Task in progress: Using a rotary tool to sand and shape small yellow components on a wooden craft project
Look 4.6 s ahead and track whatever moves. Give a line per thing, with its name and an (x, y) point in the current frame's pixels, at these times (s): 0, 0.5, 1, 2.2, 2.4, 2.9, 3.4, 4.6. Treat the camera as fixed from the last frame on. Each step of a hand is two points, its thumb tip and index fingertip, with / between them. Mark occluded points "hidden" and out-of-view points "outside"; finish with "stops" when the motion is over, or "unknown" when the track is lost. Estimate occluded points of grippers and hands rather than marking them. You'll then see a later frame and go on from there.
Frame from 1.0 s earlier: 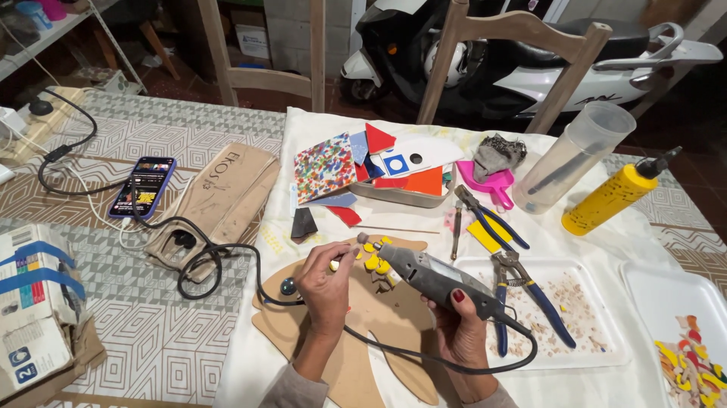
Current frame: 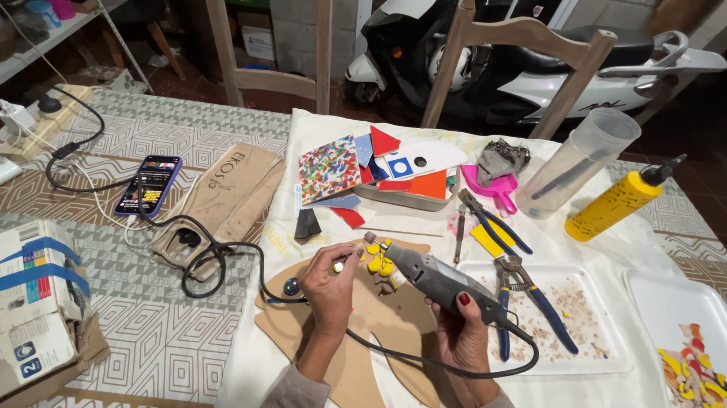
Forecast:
left hand: (358, 250)/(353, 249) (360, 249)/(352, 249) (355, 250)/(353, 252) (358, 252)/(327, 242) (360, 249)/(328, 243) (359, 251)/(327, 246) stops

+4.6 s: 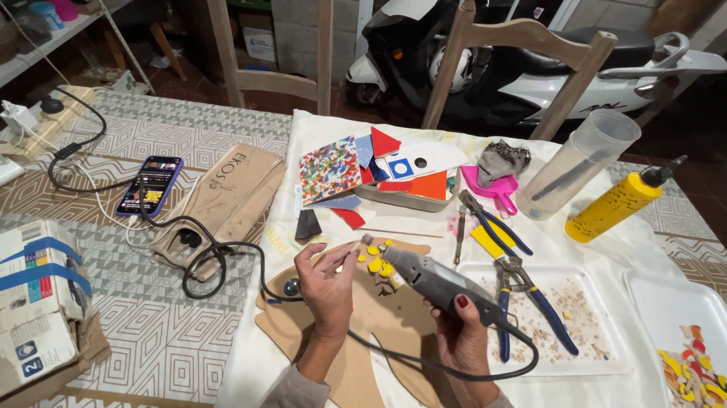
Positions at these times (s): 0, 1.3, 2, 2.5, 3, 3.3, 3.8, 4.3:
left hand: (356, 254)/(327, 250) (359, 254)/(334, 252) (364, 253)/(357, 237) (357, 251)/(329, 235) (359, 250)/(332, 235) (355, 250)/(359, 244) (368, 257)/(367, 242) (368, 258)/(338, 234)
right hand: (457, 298)/(448, 285) (458, 296)/(449, 282) (468, 293)/(459, 280) (457, 298)/(448, 287) (455, 299)/(444, 290) (469, 291)/(461, 280) stops

